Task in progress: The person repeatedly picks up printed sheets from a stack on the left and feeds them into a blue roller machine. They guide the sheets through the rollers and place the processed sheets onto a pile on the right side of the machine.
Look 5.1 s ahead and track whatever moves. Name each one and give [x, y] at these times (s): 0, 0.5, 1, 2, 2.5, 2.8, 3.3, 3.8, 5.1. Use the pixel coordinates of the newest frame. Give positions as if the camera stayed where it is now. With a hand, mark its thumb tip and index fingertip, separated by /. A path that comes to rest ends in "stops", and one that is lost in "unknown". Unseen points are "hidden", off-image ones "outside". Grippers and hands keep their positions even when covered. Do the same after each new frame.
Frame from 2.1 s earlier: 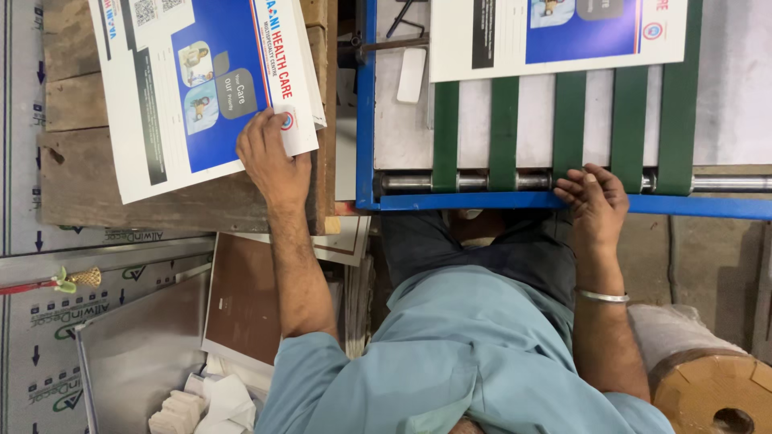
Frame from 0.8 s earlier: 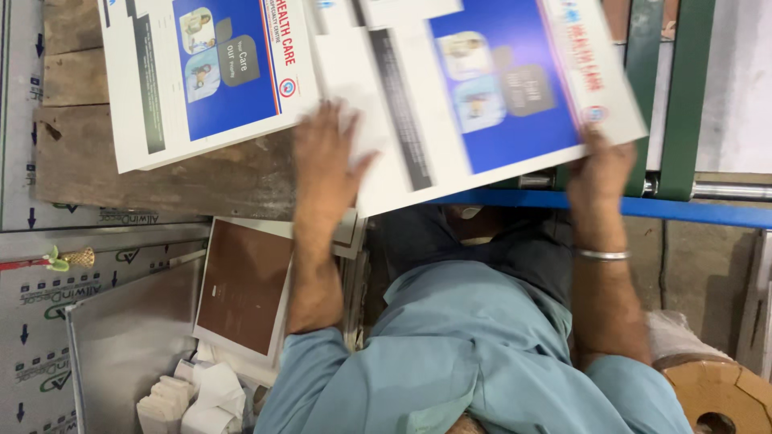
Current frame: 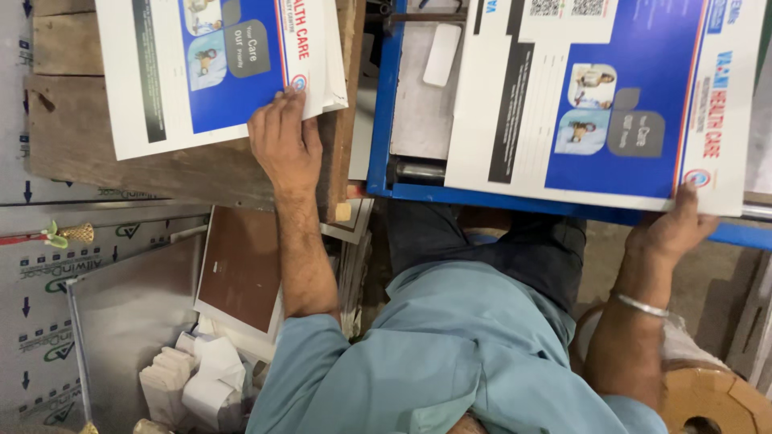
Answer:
printed health care sheet: [603, 78] [641, 55] [669, 25] [669, 25] hidden hidden hidden hidden hidden
printed health care sheet: [211, 60] [213, 35] [218, 26] [207, 42] [398, 69] [555, 60] [648, 56] [616, 63] [706, 13]
printed health care sheet: hidden hidden hidden [223, 48] [223, 48] [223, 48] [223, 48] [219, 61] [372, 64]
left hand: [308, 114]/[300, 94] [306, 116]/[298, 83] [301, 113]/[301, 90] [274, 99]/[266, 75] [480, 192]/[477, 147] [364, 128]/[335, 86] [320, 113]/[309, 84] [309, 109]/[302, 84] [457, 161]/[467, 126]
right hand: [686, 178]/[700, 155] [677, 124]/[673, 113] [643, 163]/[634, 155] [600, 155]/[590, 145] [536, 134]/[529, 117] [696, 112]/[714, 92] [768, 138]/outside [729, 148]/[745, 135] [491, 155]/[478, 131]

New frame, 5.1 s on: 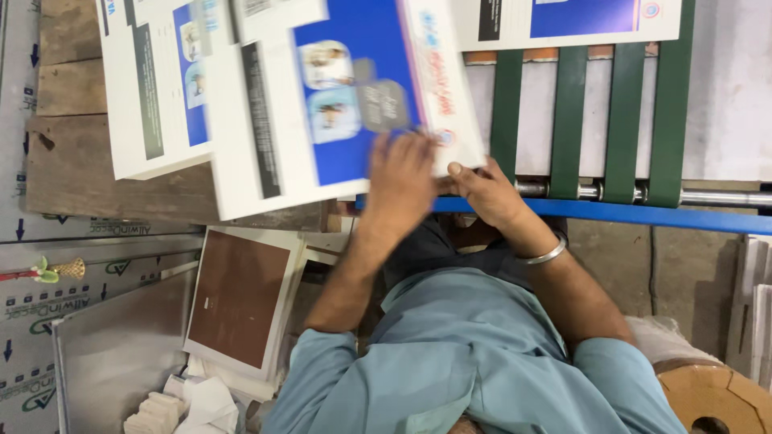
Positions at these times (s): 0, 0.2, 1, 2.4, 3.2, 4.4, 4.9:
printed health care sheet: [338, 84] [382, 80] [576, 76] [556, 49] [559, 30] hidden hidden
printed health care sheet: [151, 78] [151, 78] [151, 78] [190, 103] [241, 79] [519, 79] [488, 106]
left hand: [426, 169]/[431, 137] [440, 187]/[425, 142] [312, 126]/[292, 97] [307, 132]/[286, 110] [324, 136]/[320, 101] [314, 137]/[290, 105] [304, 134]/[288, 110]
right hand: [455, 161]/[442, 142] [511, 129]/[509, 113] [677, 146]/[698, 127] [635, 121]/[614, 120] [489, 148]/[473, 133] [682, 123]/[696, 105] [646, 189]/[661, 166]

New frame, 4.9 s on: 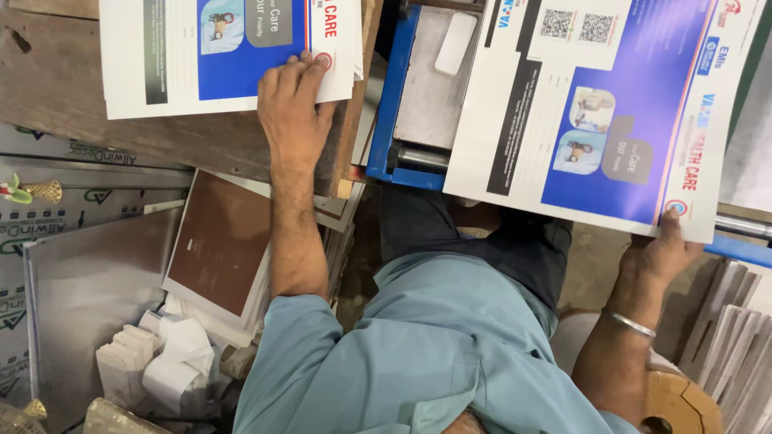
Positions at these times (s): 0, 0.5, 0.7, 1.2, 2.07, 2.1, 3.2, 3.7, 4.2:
printed health care sheet: [603, 102] [587, 72] [579, 62] [527, 67] [527, 67] [527, 67] hidden hidden hidden
printed health care sheet: [227, 46] [227, 46] [227, 46] [228, 76] [521, 56] [538, 57] [600, 110] [607, 85] [617, 60]
left hand: [333, 89]/[322, 58] [336, 90]/[321, 66] [336, 91]/[315, 60] [335, 101]/[322, 66] [400, 112]/[378, 59] [384, 101]/[359, 51] [347, 93]/[328, 57] [334, 91]/[323, 67] [339, 98]/[321, 68]
right hand: [670, 207]/[689, 187] [681, 137]/[699, 121] [674, 128]/[664, 118] [619, 152]/[610, 144] [645, 101]/[662, 70] [663, 101]/[681, 71] [677, 215]/[696, 199] [700, 157]/[708, 147] [681, 158]/[668, 150]

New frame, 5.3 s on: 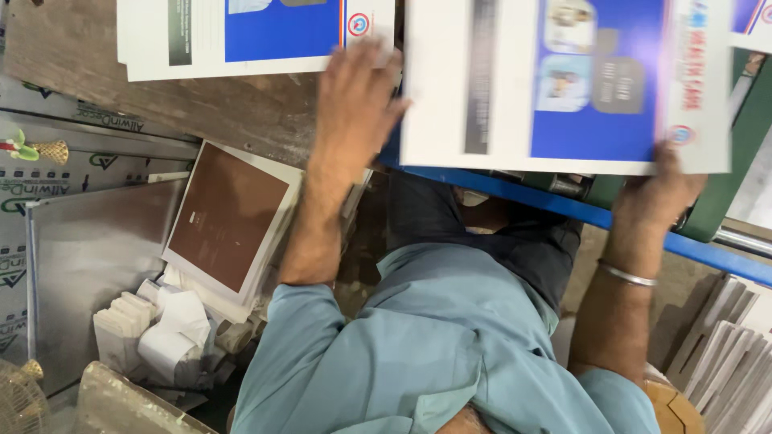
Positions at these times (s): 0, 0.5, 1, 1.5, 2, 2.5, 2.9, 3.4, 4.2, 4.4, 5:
printed health care sheet: [567, 72] [640, 77] [617, 104] [619, 93] [611, 77] [648, 47] [648, 47] hidden hidden hidden hidden
printed health care sheet: [256, 31] [256, 31] [256, 31] [256, 31] [256, 31] [194, 41] [425, 64] [629, 87] [611, 135] [618, 125] [615, 127]
left hand: [410, 104]/[393, 54] [356, 63]/[354, 34] [368, 69]/[355, 32] [369, 70]/[345, 27] [361, 66]/[343, 38] [296, 23]/[288, 4] [506, 185]/[520, 133] [355, 63]/[345, 24] [360, 44]/outside [363, 40]/outside [360, 36]/outside
right hand: [664, 140]/[684, 117] [727, 155]/[743, 133] [677, 215]/[698, 197] [687, 198]/[707, 178] [688, 156]/[675, 142] [635, 153]/[623, 143] [526, 141]/[528, 119] [712, 176]/[735, 165] [642, 244]/[670, 229] [657, 221]/[681, 205] [676, 159]/[687, 137]

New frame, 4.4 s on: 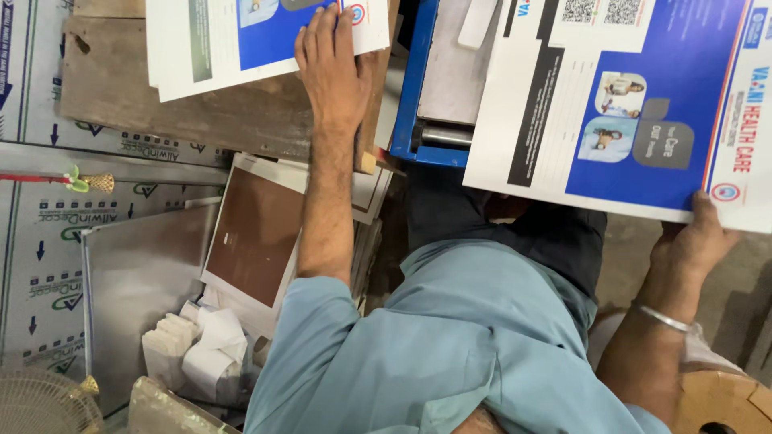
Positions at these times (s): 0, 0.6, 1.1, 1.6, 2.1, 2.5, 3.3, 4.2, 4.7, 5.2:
printed health care sheet: [627, 90] [610, 88] [757, 67] [757, 67] [757, 67] hidden hidden hidden hidden hidden
printed health care sheet: [259, 36] [259, 36] [259, 36] [259, 36] outside [221, 65] [660, 63] [655, 39] outside outside
left hand: [369, 47]/[345, 12] [366, 44]/[339, 2] [352, 53]/[338, 14] [347, 49]/[329, 13] [334, 47]/[322, 18] [321, 15]/outside [379, 54]/[353, 16] [375, 62]/[363, 37] [390, 70]/[361, 43] [366, 72]/[336, 45]
right hand: [700, 191]/[727, 171] [712, 121]/[724, 96] [679, 166]/[686, 157] [681, 168]/[683, 159] [678, 165]/[679, 155] [638, 145]/[629, 131] outside [738, 117]/[741, 99] [691, 161]/[681, 151] [680, 162]/[670, 152]

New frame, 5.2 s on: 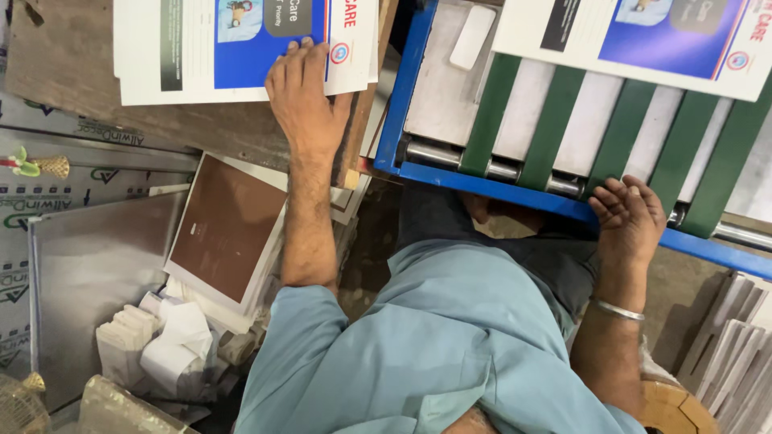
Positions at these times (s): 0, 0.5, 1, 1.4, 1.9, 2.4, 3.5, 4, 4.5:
printed health care sheet: [241, 43] [319, 57] [565, 68] [636, 69] [611, 105] [625, 69] [672, 21] hidden hidden
printed health care sheet: hidden [254, 50] [254, 50] [254, 50] [254, 50] [260, 47] [430, 71] [616, 78] [624, 112]
left hand: [351, 74]/[323, 44] [397, 86]/[397, 50] [398, 98]/[375, 52] [349, 65]/[347, 45] [363, 79]/[346, 50] [364, 78]/[337, 42] [513, 183]/[515, 139] outside outside/[340, 427]
right hand: [637, 187]/[629, 178] [567, 134]/[555, 114] [688, 126]/[705, 100] [752, 148]/[762, 135] [688, 211]/[709, 190] [699, 143]/[701, 129] [549, 128]/[555, 102] [719, 178]/[740, 162] [703, 222]/[724, 205]

